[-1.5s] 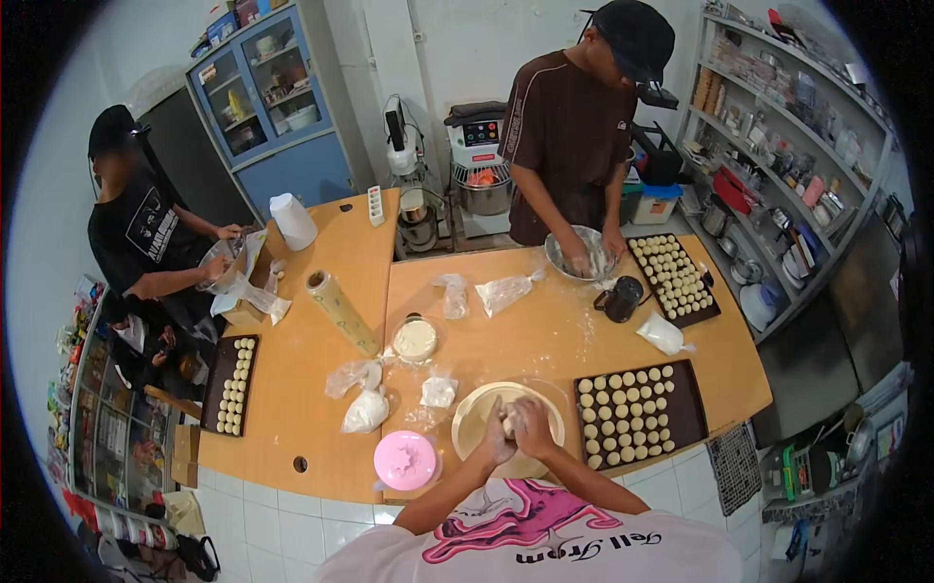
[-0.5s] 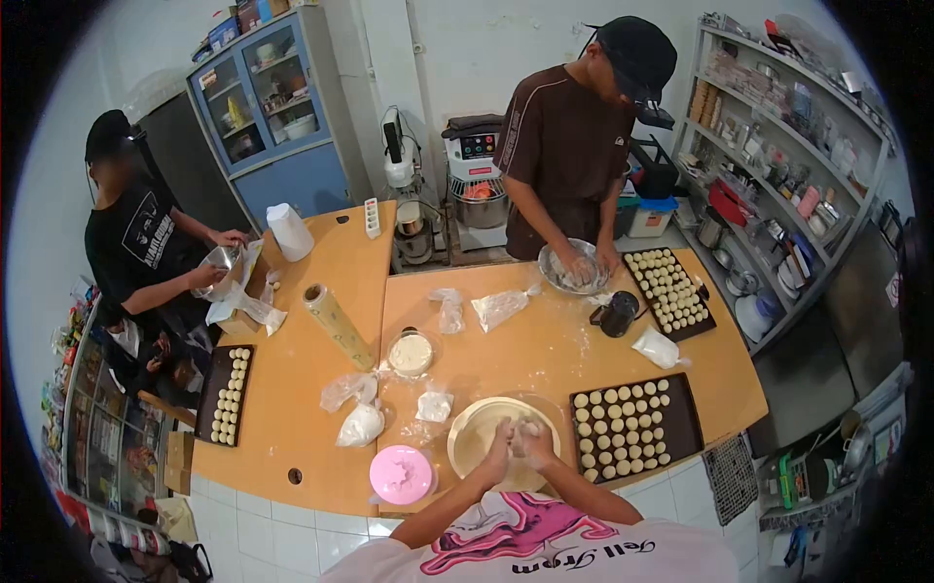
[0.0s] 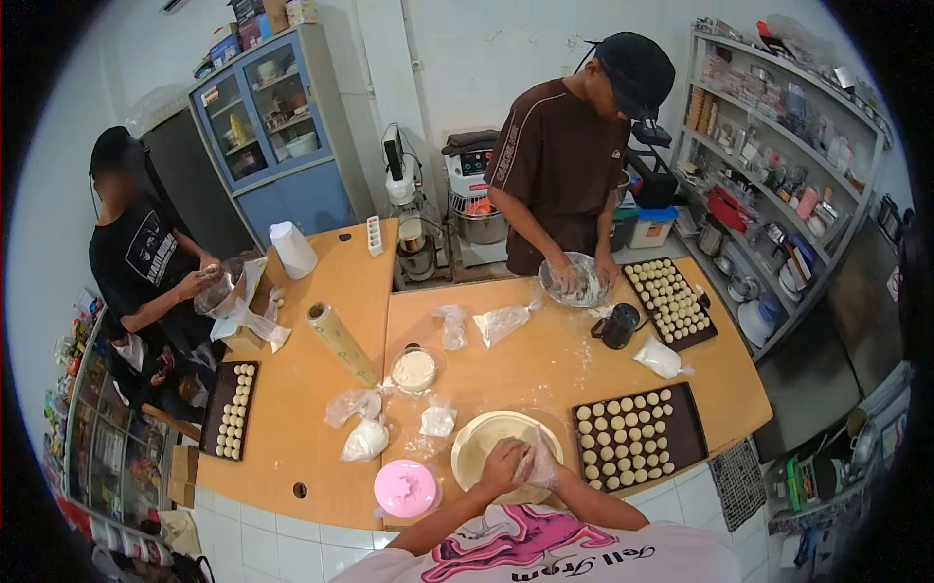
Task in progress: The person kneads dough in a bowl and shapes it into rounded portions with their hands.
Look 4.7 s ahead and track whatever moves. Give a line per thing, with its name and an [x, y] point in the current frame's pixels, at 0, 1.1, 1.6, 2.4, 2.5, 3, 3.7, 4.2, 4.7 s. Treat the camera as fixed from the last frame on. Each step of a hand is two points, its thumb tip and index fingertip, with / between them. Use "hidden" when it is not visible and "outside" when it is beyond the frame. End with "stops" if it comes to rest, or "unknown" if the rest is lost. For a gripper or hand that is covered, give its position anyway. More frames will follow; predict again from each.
lump of pale dough: [522, 461] [528, 457] [512, 441] [514, 457] [507, 454] [530, 436] [508, 445] [505, 448] [515, 451]
left hand: [529, 460]/[525, 446] [535, 452]/[534, 436] [497, 420]/[517, 422] [519, 449]/[516, 441] [511, 438]/[509, 444] [490, 423]/[533, 426] [518, 452]/[508, 434] [495, 442]/[496, 439] [520, 449]/[513, 434]
right hand: [537, 427]/[511, 443] [546, 420]/[513, 433] [500, 453]/[512, 426] [534, 425]/[503, 445] [524, 433]/[496, 457] [515, 437]/[517, 432] [523, 431]/[512, 436] [511, 435]/[498, 437] [519, 439]/[505, 445]

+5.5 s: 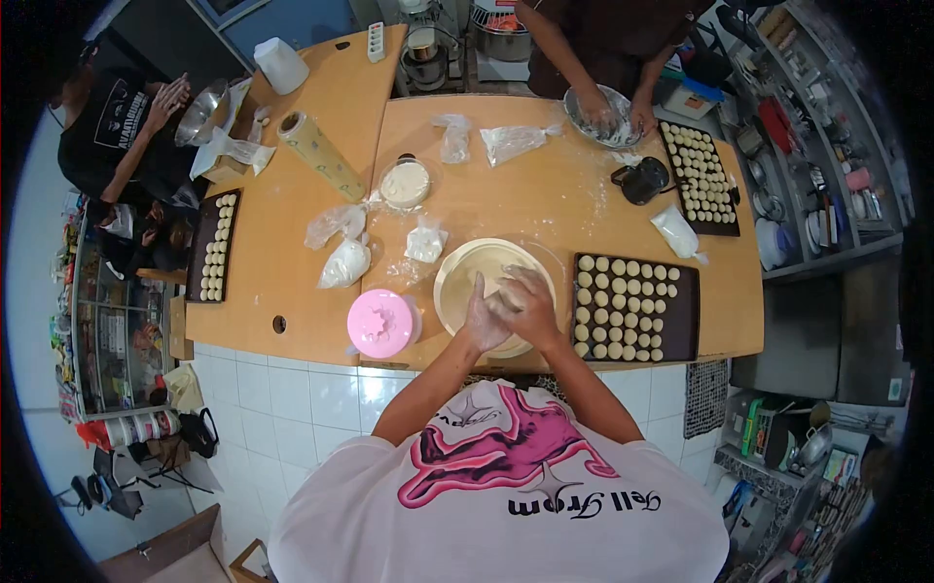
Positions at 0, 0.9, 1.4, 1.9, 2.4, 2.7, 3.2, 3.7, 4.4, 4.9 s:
lump of pale dough: [502, 299] [490, 281] [515, 310] [509, 311] [490, 278] [494, 292] [494, 278] [499, 284] [486, 309] [484, 304]
left hand: [474, 272]/[522, 276] [508, 268]/[497, 280] [517, 323]/[522, 304] [515, 330]/[527, 316] [503, 291]/[506, 277] [506, 306]/[514, 289] [506, 295]/[512, 280] [476, 258]/[508, 268] [449, 312]/[441, 283] [457, 290]/[457, 263]
right hand: [497, 298]/[504, 281] [520, 272]/[499, 286] [539, 288]/[541, 262] [540, 290]/[537, 264] [540, 292]/[537, 269] [541, 292]/[537, 270] [544, 294]/[540, 270] [501, 292]/[503, 264] [489, 324]/[473, 305] [487, 317]/[476, 305]

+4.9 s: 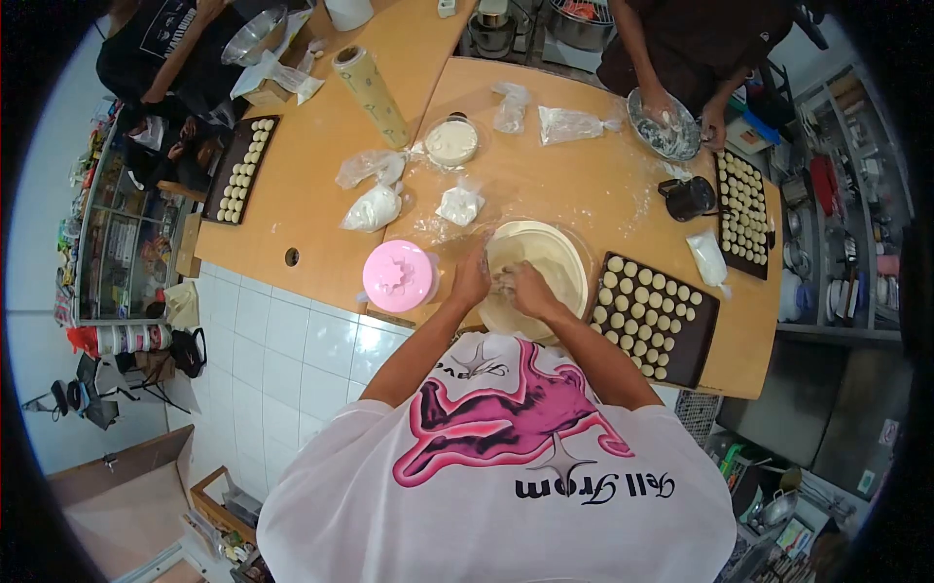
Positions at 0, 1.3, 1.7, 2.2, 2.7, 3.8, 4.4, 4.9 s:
lump of pale dough: [506, 280] [521, 271] [528, 287] [524, 302] [530, 298] [535, 279] [533, 286] [542, 301]
left hand: [483, 260]/[490, 233] [505, 239]/[512, 219] [508, 239]/[507, 219] [511, 242]/[509, 226] stops
right hand: [506, 294]/[497, 279] [526, 280]/[516, 271] [527, 297]/[517, 289] [524, 313]/[515, 305] [529, 308]/[522, 298] [530, 293]/[530, 284] [536, 296]/[531, 290] [540, 312]/[538, 306]

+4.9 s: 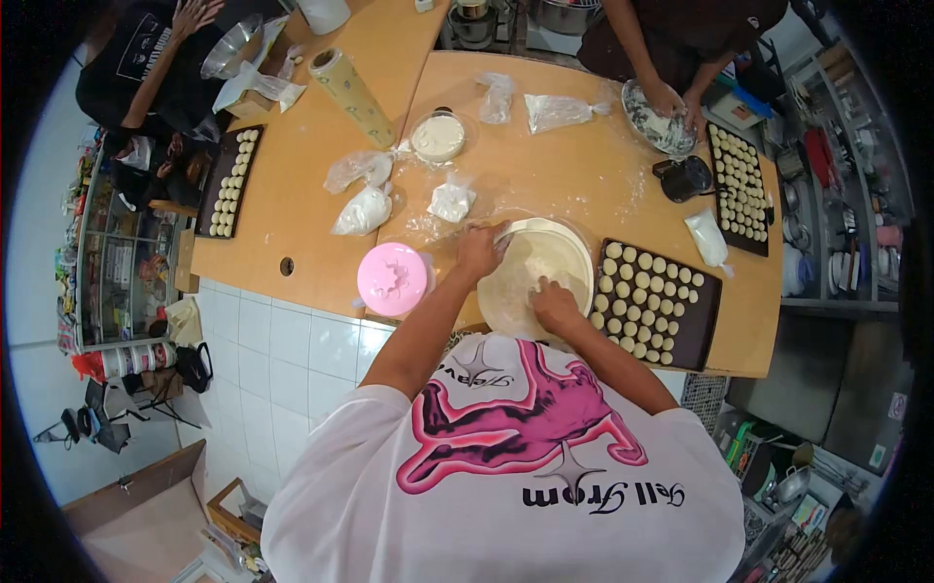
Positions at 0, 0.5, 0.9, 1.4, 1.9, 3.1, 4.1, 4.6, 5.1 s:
lump of pale dough: [541, 293] [510, 263] [509, 297] [516, 261] [508, 300] [539, 270] [556, 263] [538, 259] [555, 260]
left hand: [508, 237]/[507, 221] [503, 239]/[505, 221] [509, 233]/[507, 225] [505, 233]/[506, 226] [505, 237]/[505, 226] [527, 236]/[539, 245] [565, 270]/[574, 248] [550, 250]/[546, 243] [562, 245]/[565, 245]
right hand: [540, 305]/[538, 298] [514, 284]/[509, 270] [506, 311]/[505, 303] [512, 279]/[512, 268] [505, 310]/[502, 304] [553, 286]/[549, 266] [574, 236]/[547, 227] [579, 228]/[533, 236] [590, 227]/[552, 222]

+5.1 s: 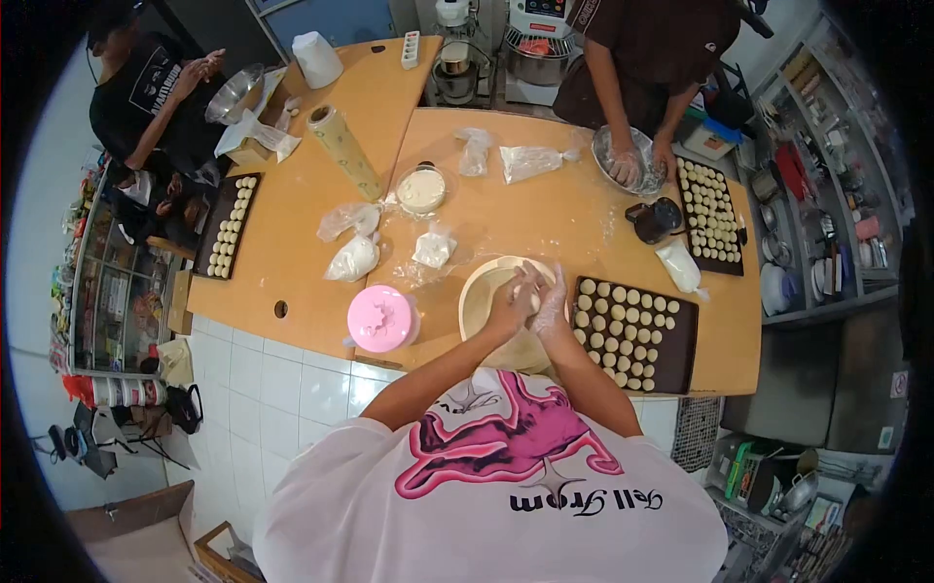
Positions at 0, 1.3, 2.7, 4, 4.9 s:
left hand: [533, 281]/[536, 282] [519, 290]/[525, 278] [476, 250]/[526, 245] [464, 235]/[508, 215] [464, 236]/[504, 218]
right hand: [560, 263]/[525, 262] [535, 271]/[519, 283] [553, 257]/[548, 260] [518, 312]/[522, 287] [519, 322]/[518, 300]

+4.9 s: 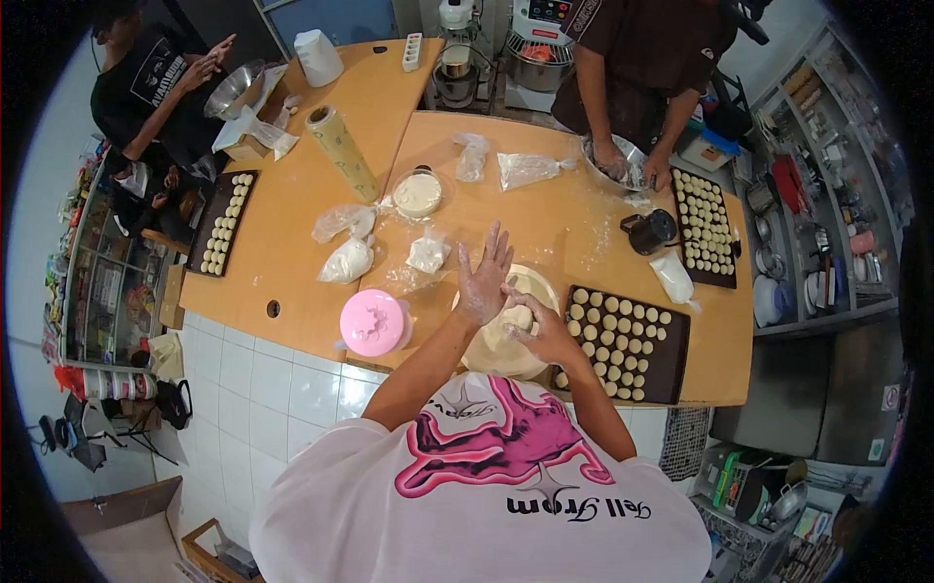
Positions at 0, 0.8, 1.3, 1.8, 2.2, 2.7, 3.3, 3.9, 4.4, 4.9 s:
lump of pale dough: [517, 316] [534, 303] [509, 310] [517, 305] [530, 300] [495, 294] [532, 284] [518, 291] [522, 277] [551, 286]
left hand: [459, 243]/[499, 226] [509, 283]/[532, 300] [500, 271]/[510, 298] [478, 267]/[525, 277] [501, 281]/[512, 276] [504, 278]/[503, 287] [486, 256]/[535, 278] [523, 288]/[517, 274] [480, 243]/[525, 257] [510, 274]/[517, 254]
right hand: [511, 331]/[510, 309] [522, 304]/[532, 295] [497, 330]/[507, 288] [501, 308]/[508, 287] [535, 259]/[526, 271] [521, 283]/[489, 284] [514, 285]/[536, 260] [542, 274]/[501, 281] [500, 296]/[523, 249] [581, 240]/[558, 259]

